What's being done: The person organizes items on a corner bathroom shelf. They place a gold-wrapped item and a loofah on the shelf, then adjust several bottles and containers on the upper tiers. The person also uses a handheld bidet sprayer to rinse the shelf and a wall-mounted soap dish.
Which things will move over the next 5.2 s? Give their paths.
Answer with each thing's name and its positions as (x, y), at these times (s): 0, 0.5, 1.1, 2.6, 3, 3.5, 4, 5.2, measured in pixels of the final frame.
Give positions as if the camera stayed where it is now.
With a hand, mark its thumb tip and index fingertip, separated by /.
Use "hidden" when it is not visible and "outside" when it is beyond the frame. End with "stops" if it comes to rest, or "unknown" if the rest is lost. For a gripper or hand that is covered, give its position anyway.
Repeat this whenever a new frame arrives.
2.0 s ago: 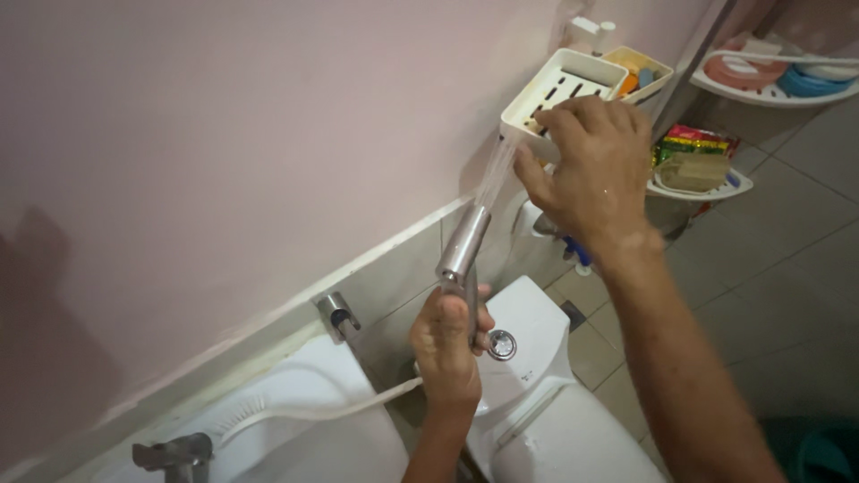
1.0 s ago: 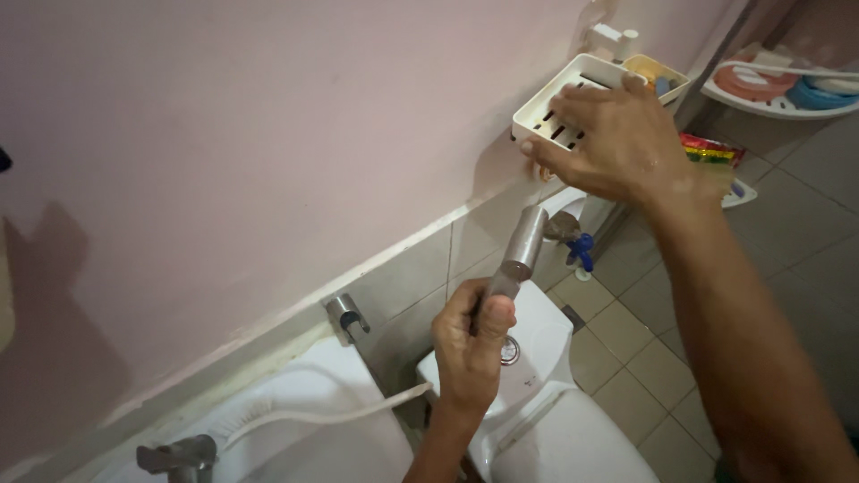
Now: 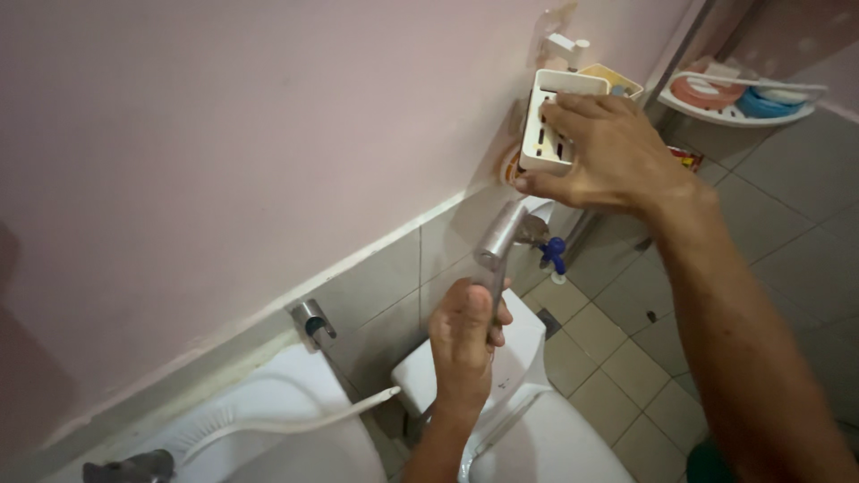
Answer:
chrome handheld bidet sprayer: (495, 255) (482, 256) (463, 257) (477, 265) (478, 267) (491, 249) (483, 245) (496, 259)
white slotted soap dish: (564, 121) (552, 116) (558, 110) (570, 116) (565, 113) (534, 118) (539, 109) (536, 100)
left hand: (474, 291)/(505, 291) (471, 292)/(492, 290) (448, 293)/(479, 289) (461, 301)/(491, 296) (463, 303)/(488, 302) (475, 289)/(498, 278) (470, 283)/(490, 280) (486, 293)/(494, 294)
right hand: (525, 188)/(552, 110) (526, 175)/(519, 129) (524, 177)/(520, 132) (651, 70)/(592, 86) (588, 151)/(577, 133) (527, 166)/(527, 138) (508, 155)/(527, 107) (579, 96)/(542, 90)

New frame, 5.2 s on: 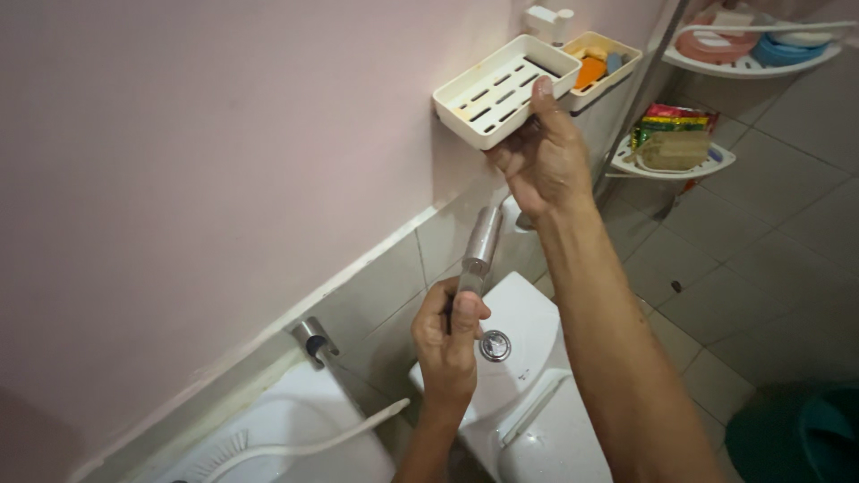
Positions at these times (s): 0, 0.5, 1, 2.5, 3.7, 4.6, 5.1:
chrome handheld bidet sprayer: (476, 259) (472, 276) (454, 275) (497, 287) (505, 298) (502, 311) (480, 315)
white slotted soap dish: (506, 90) (494, 90) (495, 100) (564, 92) (572, 86) (587, 71) (573, 79)
black drip tray: hidden hidden hidden (553, 118) (559, 113) (567, 107) (571, 113)
left hand: (468, 295)/(480, 294) (461, 314)/(476, 314) (446, 311)/(465, 318) (487, 318)/(500, 317) (493, 329)/(500, 331) (491, 337)/(500, 337) (491, 345)/(486, 340)
right hand: (548, 81)/(513, 78) (532, 75)/(506, 79) (529, 135)/(538, 70) (628, 128)/(639, 101) (605, 106)/(621, 79) (588, 105)/(627, 64) (631, 74)/(650, 45)

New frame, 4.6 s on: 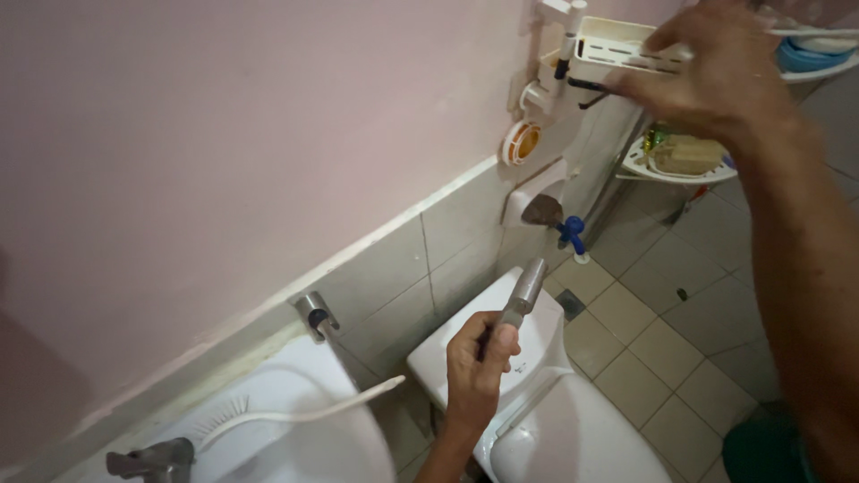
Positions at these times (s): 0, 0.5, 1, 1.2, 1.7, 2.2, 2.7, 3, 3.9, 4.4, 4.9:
chrome handheld bidet sprayer: (519, 303) (495, 307) (452, 328) (415, 353) (342, 388) (311, 379) (248, 378) (246, 371) (230, 337) (247, 323) (244, 307)
white slotted soap dish: (636, 52) (627, 56) hidden hidden hidden hidden hidden hidden hidden (615, 65) (615, 65)
left hand: (508, 329)/(516, 329) (506, 336)/(500, 332) (475, 348)/(461, 343) (434, 373)/(428, 355) (369, 401)/(359, 374) (327, 404)/(310, 362) (255, 387)/(239, 358) (254, 378)/(239, 349) (233, 345)/(218, 315) (259, 325)/(250, 293) (267, 320)/(217, 276)
right hand: (618, 95)/(661, 55) (666, 64)/(687, 36) unknown

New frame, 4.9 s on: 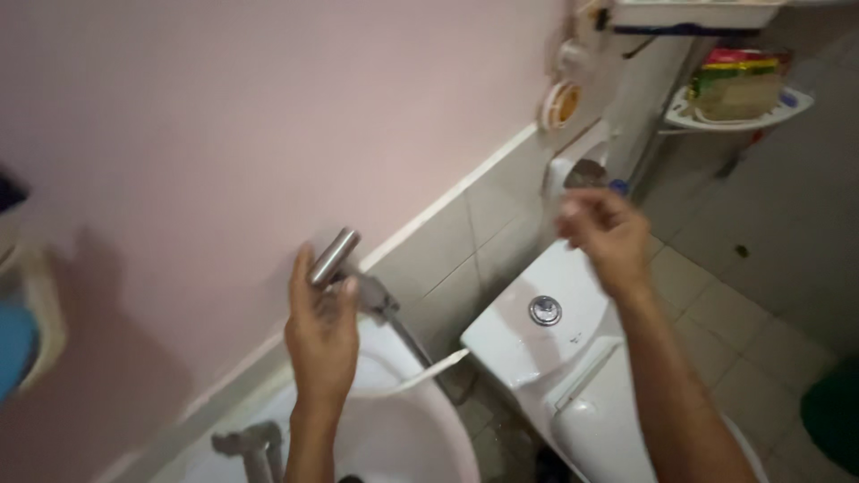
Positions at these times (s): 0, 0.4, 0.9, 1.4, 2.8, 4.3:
chrome handheld bidet sprayer: (341, 268) (362, 270) stops
white slotted soap dish: (695, 11) (695, 11) (698, 5) outside (743, 13) (701, 23)
black drip tray: (687, 31) (687, 31) (684, 47) (688, 38) (712, 59) (661, 102)
left hand: (353, 285)/(303, 249) (343, 342)/(280, 328) (584, 279)/(576, 250) (643, 178)/(636, 139) (663, 127)/(621, 90) (630, 119)/(641, 132)
right hand: (569, 210)/(568, 199) (773, 69)/(774, 32) outside (717, 41)/outside (757, 53)/outside (732, 65)/(778, 2)

